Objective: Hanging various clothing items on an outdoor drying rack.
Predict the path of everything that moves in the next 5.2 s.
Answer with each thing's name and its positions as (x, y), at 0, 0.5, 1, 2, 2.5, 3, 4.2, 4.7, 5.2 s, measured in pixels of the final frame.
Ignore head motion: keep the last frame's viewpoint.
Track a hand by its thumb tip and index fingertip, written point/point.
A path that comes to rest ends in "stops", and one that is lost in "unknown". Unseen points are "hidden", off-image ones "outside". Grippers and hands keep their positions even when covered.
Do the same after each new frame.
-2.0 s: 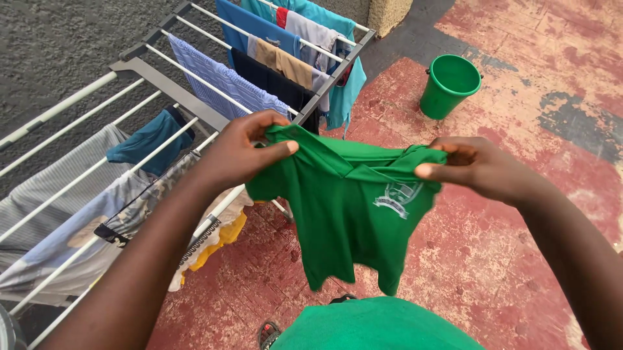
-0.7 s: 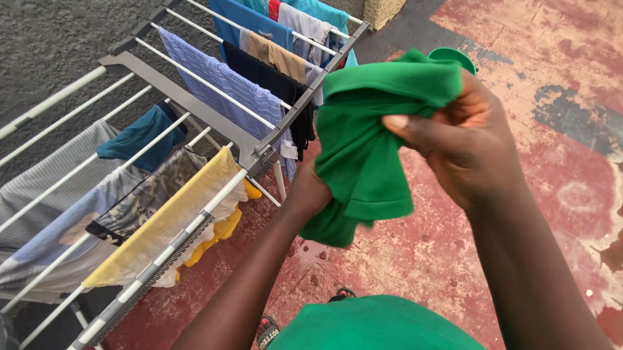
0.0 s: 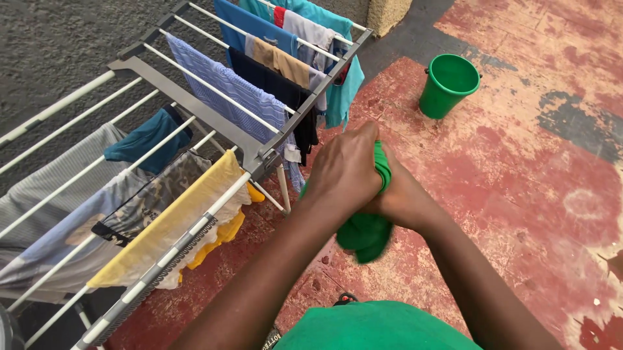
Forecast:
green polo shirt: (368, 216) (359, 179) (356, 177) (366, 199) (407, 155) (350, 215) (318, 207) (310, 214) (327, 213)
left hand: (367, 150)/(364, 140) (381, 156)/(372, 127) (368, 115)/(387, 142) (374, 131)/(379, 151) (358, 71)/(421, 89) (367, 194)/(358, 197) (327, 136)/(347, 175) (317, 164)/(343, 187) (343, 200)/(333, 194)
right hand: (349, 206)/(355, 148) (377, 121)/(373, 113) (415, 92)/(358, 113) (383, 96)/(351, 117) (398, 63)/(372, 44) (331, 151)/(320, 150) (340, 186)/(337, 130) (338, 178)/(323, 129) (347, 173)/(343, 163)

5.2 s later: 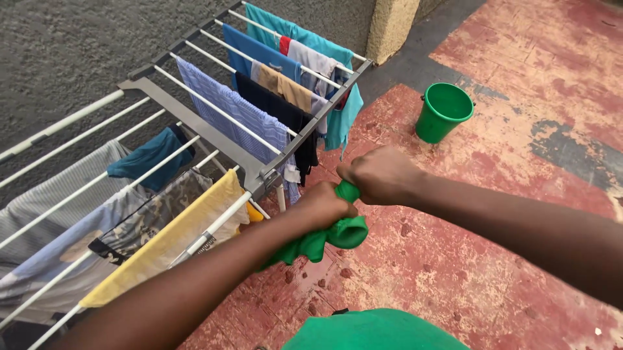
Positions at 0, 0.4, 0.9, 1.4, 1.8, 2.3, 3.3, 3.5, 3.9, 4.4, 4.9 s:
green polo shirt: (336, 224) (323, 196) (325, 182) (332, 164) (341, 150) (365, 141) (350, 142) (347, 156) (376, 158) (411, 110) (344, 162)
left hand: (352, 211)/(342, 205) (326, 199)/(324, 179) (332, 186)/(320, 168) (331, 161)/(320, 141) (371, 166)/(350, 144) (371, 144)/(374, 163) (385, 193)/(347, 181) (382, 193)/(357, 203) (357, 131)/(398, 162) (352, 99)/(408, 133) (351, 209)/(347, 210)
right hand: (356, 184)/(353, 175) (338, 189)/(339, 186) (355, 186)/(355, 182) (333, 176)/(340, 192) (374, 116)/(366, 140) (465, 116)/(401, 156) (346, 156)/(360, 136) (336, 168)/(347, 155) (446, 142)/(384, 167) (431, 77)/(416, 74) (342, 172)/(350, 173)

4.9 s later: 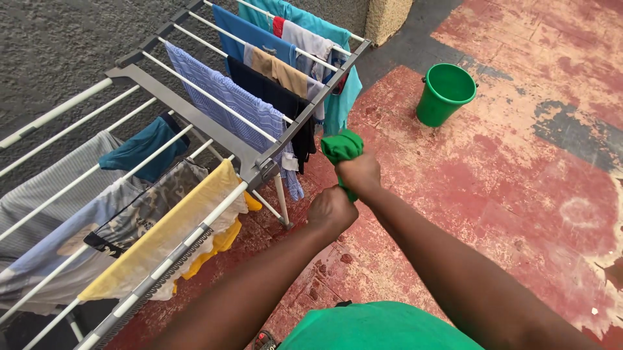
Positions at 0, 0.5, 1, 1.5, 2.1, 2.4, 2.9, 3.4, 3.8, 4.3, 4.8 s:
green polo shirt: (344, 157) (377, 172) (390, 159) (440, 131) (372, 169) (371, 182) (363, 220) (387, 218) (389, 235) (370, 233) (371, 231)
left hand: (350, 205)/(346, 206) (354, 218)/(355, 192) (359, 159)/(366, 179) (387, 136)/(399, 152) (358, 220)/(354, 197) (367, 228)/(355, 203) (333, 212)/(329, 215) (382, 216)/(357, 194) (369, 204)/(368, 200) (361, 203)/(353, 200) (370, 212)/(357, 209)
right hand: (341, 167)/(350, 168) (363, 183)/(365, 185) (416, 162)/(376, 155) (455, 133)/(433, 127) (354, 177)/(359, 179) (363, 183)/(366, 184) (380, 193)/(375, 185) (393, 163)/(386, 167) (390, 219)/(383, 189) (385, 209)/(385, 195) (394, 207)/(383, 210)

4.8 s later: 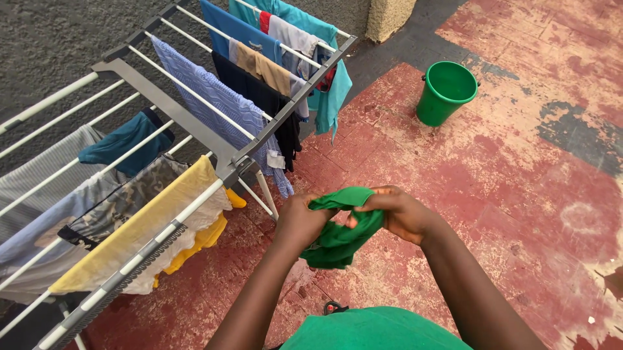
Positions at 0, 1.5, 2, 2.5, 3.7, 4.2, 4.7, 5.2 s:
green polo shirt: (341, 231) (354, 223) (351, 197) (365, 209) (335, 214) (336, 227) (328, 203) (305, 202)
left hand: (340, 212)/(330, 209) (340, 212)/(345, 201) (325, 179)/(339, 169) (329, 209)/(330, 210) (308, 269)/(306, 256) (290, 224)/(298, 213) (283, 208)/(279, 177) (189, 207)/(190, 203)
right hand: (363, 208)/(353, 210) (382, 202)/(359, 183) (374, 189)/(348, 200) (399, 171)/(368, 174) (359, 201)/(357, 207) (400, 246)/(387, 224) (386, 172)/(388, 157) (380, 143)/(366, 150)

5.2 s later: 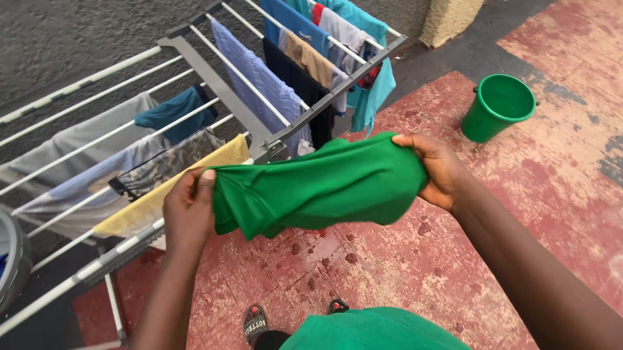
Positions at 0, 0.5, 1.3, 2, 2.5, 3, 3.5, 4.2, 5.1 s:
green polo shirt: (316, 187) (260, 214) (183, 219) (119, 218) (26, 161) (61, 156) (126, 192) (138, 197) (127, 196)
left hand: (209, 174)/(211, 171) (154, 202)/(172, 201) (43, 215)/(48, 211) outside outside outside (42, 151)/(23, 158) (85, 163)/(60, 164) (98, 208)/(77, 215)
right hand: (401, 140)/(386, 145) (339, 129)/(341, 127) (274, 190)/(275, 160) (229, 143)/(222, 134) (125, 37)/(127, 40) (71, 16)/(76, 31) (119, 116)/(123, 114) (132, 132)/(137, 127) (174, 163)/(184, 167)

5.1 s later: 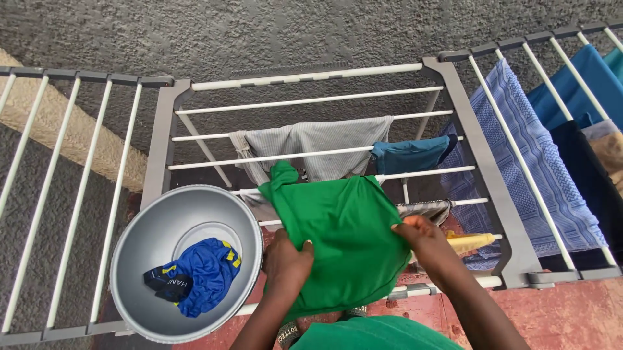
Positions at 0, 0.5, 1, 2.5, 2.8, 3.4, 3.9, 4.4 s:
green polo shirt: (336, 238) (332, 204) (325, 193) (317, 195) (316, 199) (295, 191) (282, 204) (277, 200)
pale blue and white garment: (255, 202) (255, 202) (255, 202) (255, 202) (255, 202) (255, 202) (334, 195) (351, 191)
left hand: (311, 242)/(284, 233) (268, 182)/(255, 172) (278, 192)/(277, 191) (273, 186)/(263, 181) (266, 182)/(261, 180) (233, 174)/(229, 177) (217, 180)/(206, 180) (206, 190)/(200, 186)
right hand: (397, 228)/(399, 232) (378, 200)/(382, 171) (339, 185)/(350, 187) (368, 180)/(379, 187) (363, 187)/(375, 193) (355, 168)/(353, 178) (351, 182)/(356, 182) (379, 183)/(392, 189)

